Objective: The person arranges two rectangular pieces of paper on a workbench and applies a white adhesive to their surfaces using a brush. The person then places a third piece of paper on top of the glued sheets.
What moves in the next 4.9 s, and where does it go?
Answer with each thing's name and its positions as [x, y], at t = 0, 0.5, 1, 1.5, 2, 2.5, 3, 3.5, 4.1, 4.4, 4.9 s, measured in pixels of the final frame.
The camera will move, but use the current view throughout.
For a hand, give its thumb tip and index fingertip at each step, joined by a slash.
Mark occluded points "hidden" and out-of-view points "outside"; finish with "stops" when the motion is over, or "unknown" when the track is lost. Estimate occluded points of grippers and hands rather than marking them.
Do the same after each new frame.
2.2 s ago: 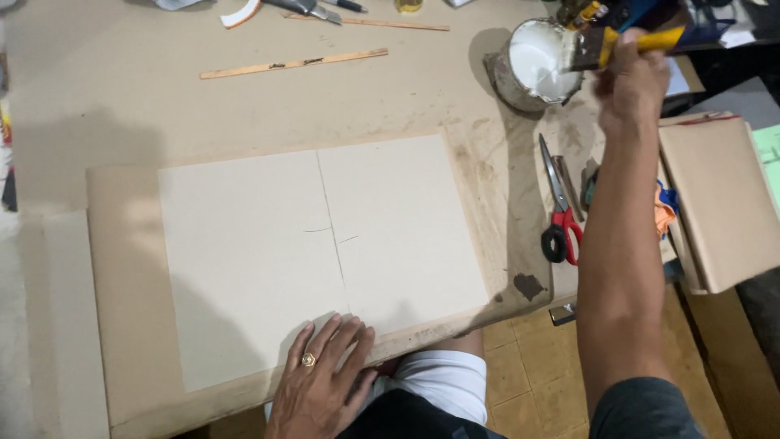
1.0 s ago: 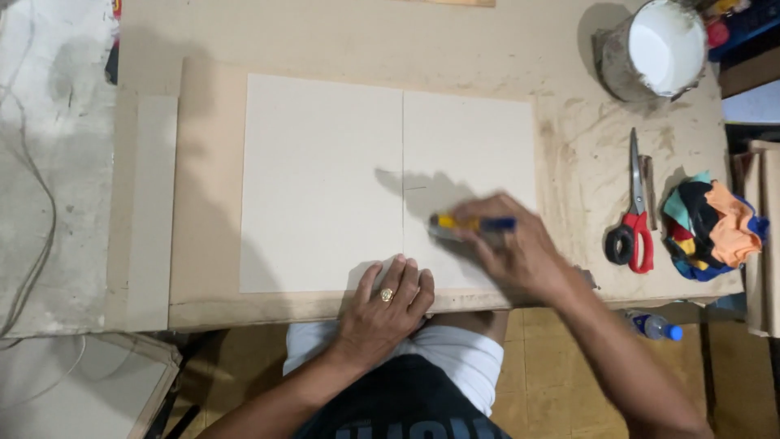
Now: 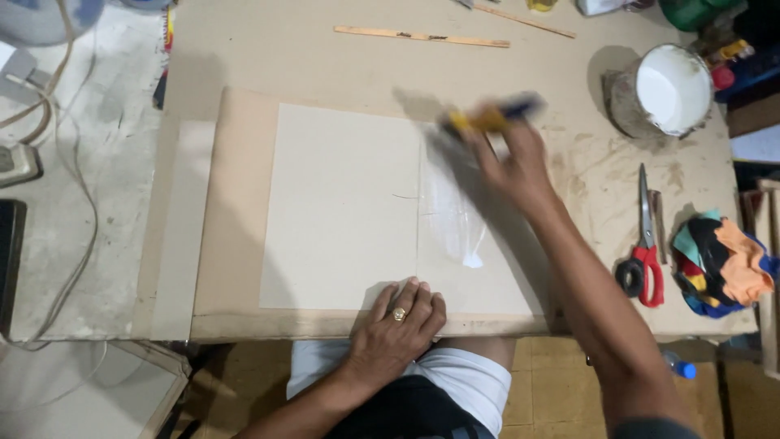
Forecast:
yellow and blue handled paintbrush: [487, 117] [483, 92] [506, 165] [462, 238] [504, 206] [528, 105] [450, 268] [450, 323] [501, 284] [491, 268] [475, 285]
left hand: [427, 306]/[436, 297] [429, 307]/[438, 298] [426, 310]/[436, 299] [428, 305]/[437, 298] [430, 311]/[440, 300] [429, 306]/[438, 297] [428, 373]/[431, 313] [408, 178]/[428, 189] [417, 190]/[432, 183] [415, 190]/[426, 183] [410, 192]/[424, 187]
right hand: [471, 132]/[477, 120] [471, 108]/[476, 96] [482, 158]/[479, 192] [449, 248]/[444, 249] [490, 210]/[488, 232] [508, 118]/[508, 106] [450, 274]/[441, 261] [460, 320]/[440, 318] [489, 300]/[486, 289] [477, 291]/[481, 256] [471, 304]/[485, 288]

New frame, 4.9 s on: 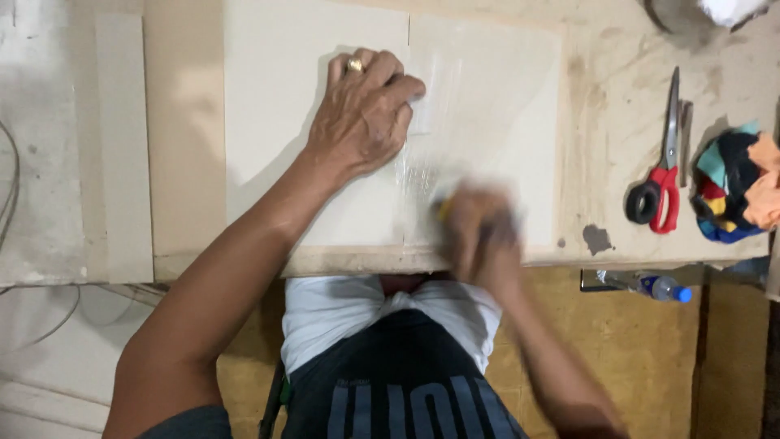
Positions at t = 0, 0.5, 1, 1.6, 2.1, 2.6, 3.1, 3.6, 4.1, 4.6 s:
yellow and blue handled paintbrush: [473, 213] [528, 182] [550, 131] [600, 26] [598, 249] [606, 225] [576, 219] [587, 81] [615, 235] [475, 270]
left hand: [396, 105]/[414, 98] [395, 104]/[415, 95] [402, 106]/[414, 99] [425, 180]/[417, 101] [425, 183]/[417, 97] [425, 180]/[417, 95] [435, 181]/[419, 98] [424, 184]/[415, 96] stops
right hand: [468, 233]/[484, 216] [519, 178]/[505, 188] [538, 133]/[523, 148] [594, 24]/[582, 23] [584, 248]/[568, 243] [586, 215]/[574, 215] [546, 229]/[545, 216] [576, 94]/[587, 124] [579, 235]/[595, 215] [475, 266]/[477, 256]

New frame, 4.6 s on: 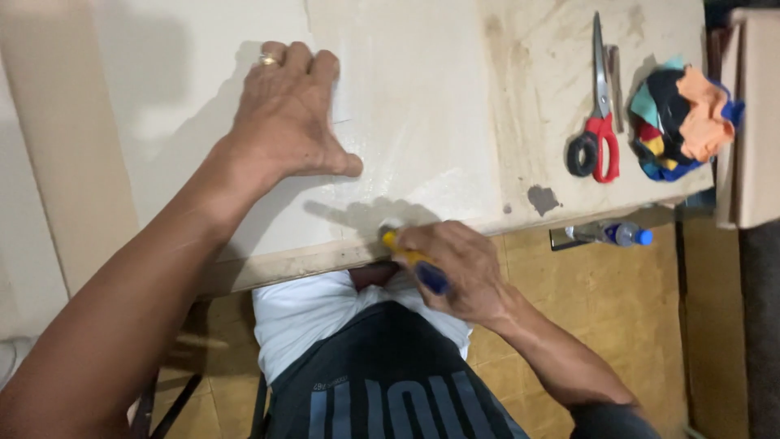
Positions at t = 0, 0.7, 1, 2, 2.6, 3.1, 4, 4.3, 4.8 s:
yellow and blue handled paintbrush: [412, 257] [503, 201] outside outside [370, 47] [458, 181] [513, 221] [564, 116] [432, 262]
left hand: [351, 175]/[325, 89] [354, 184]/[327, 92] [350, 184]/[323, 91] [351, 186]/[330, 86] [353, 178]/[324, 91] [345, 107]/[330, 77] [343, 165]/[319, 86] [347, 166]/[318, 75] [354, 171]/[324, 58]
right hand: [412, 253]/[411, 242] [484, 202]/[476, 193] outside [378, 4]/outside [363, 66]/[351, 50] [445, 213]/[431, 178] [497, 227]/[487, 206] [521, 129]/[521, 114] [420, 270]/[416, 251]

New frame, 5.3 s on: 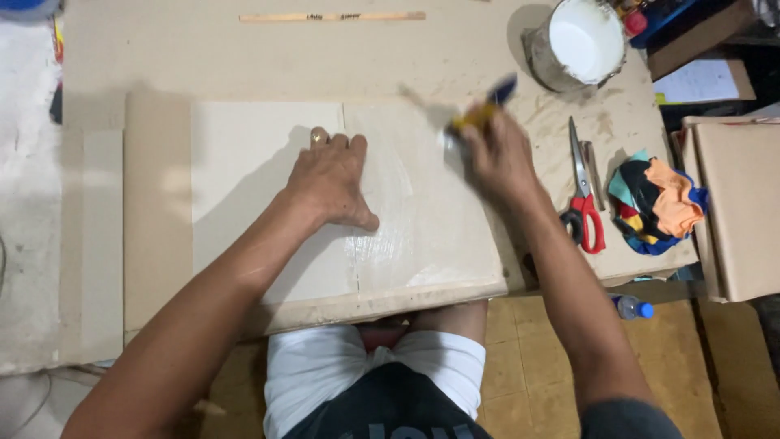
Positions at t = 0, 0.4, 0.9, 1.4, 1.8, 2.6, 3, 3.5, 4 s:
yellow and blue handled paintbrush: [480, 112] [461, 126] [649, 16] [616, 20] [667, 24] [549, 121] [480, 165] [390, 171] [295, 111]
narrow grey cardboard strip: [104, 244] [104, 244] [104, 244] [104, 244] [104, 244] [78, 249] [113, 249] [263, 230] [273, 235]
left hand: [370, 229]/[355, 164] [371, 229]/[358, 171] [329, 229]/[309, 177] [214, 262]/[183, 225] [102, 326]/[54, 325] [139, 310]/[91, 302] [137, 339]/[151, 327] [261, 305]/[282, 315] [264, 304]/[276, 335]
right hand: [466, 129]/[470, 114] [444, 145]/[441, 135] [622, 22]/[628, 8] [589, 33]/[604, 35] [639, 29]/[657, 25] [539, 137]/[538, 115] [469, 176]/[471, 165] [368, 194]/[372, 172] [292, 139]/[287, 125]

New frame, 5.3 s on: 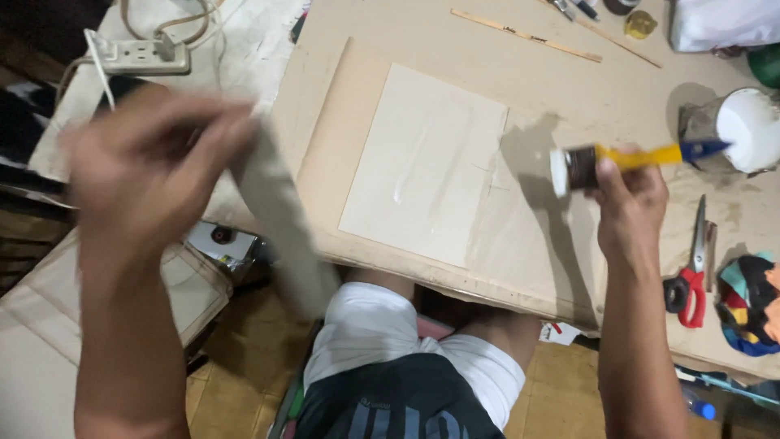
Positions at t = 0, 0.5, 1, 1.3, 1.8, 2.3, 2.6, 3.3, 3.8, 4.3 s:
yellow and blue handled paintbrush: [634, 159] [553, 201] [411, 130] [446, 81] [485, 57] outside outside outside [670, 215] [629, 212]
narrow grey cardboard strip: [280, 213] [369, 203] [368, 199] [368, 183] [375, 192] [382, 178] [378, 178] [381, 189] [368, 194] [354, 192]
left hand: [255, 125]/[254, 111] [373, 91]/[379, 78] [363, 254]/[358, 238] [358, 252]/[356, 235] [373, 241]/[355, 238] [373, 233]/[348, 202] [370, 233]/[337, 181] [382, 229]/[346, 178] [373, 217]/[363, 170] [376, 216]/[359, 168]
right hand: [602, 162]/[614, 151] [522, 214]/[530, 195] [397, 149]/[395, 140] [423, 114]/[426, 103] [463, 75]/[472, 60] outside [770, 121]/[777, 129] outside [691, 222]/[681, 209] [619, 216]/[614, 207]

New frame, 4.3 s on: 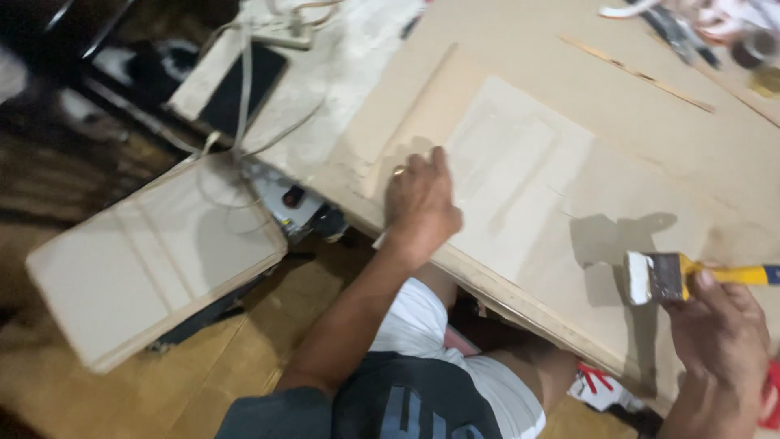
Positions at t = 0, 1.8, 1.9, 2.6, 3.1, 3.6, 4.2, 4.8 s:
yellow and blue handled paintbrush: [713, 276] [594, 198] [557, 190] [478, 197] [519, 170] [499, 163] [570, 153] [500, 261]
narrow grey cardboard strip: [429, 180] [384, 114] stops
left hand: [442, 210]/[438, 161] [404, 175]/[406, 166] [437, 264]/[446, 228] [443, 233]/[446, 233] [442, 235]/[446, 236] [443, 234]/[448, 235] [440, 237]/[447, 237] [426, 251]/[447, 237]
right hand: [700, 277]/[696, 266] [559, 203]/[572, 192] [523, 196]/[538, 182] [490, 190]/[470, 194] [503, 172]/[502, 160] [495, 165]/[490, 172] [548, 160]/[543, 152] [500, 245]/[494, 242]

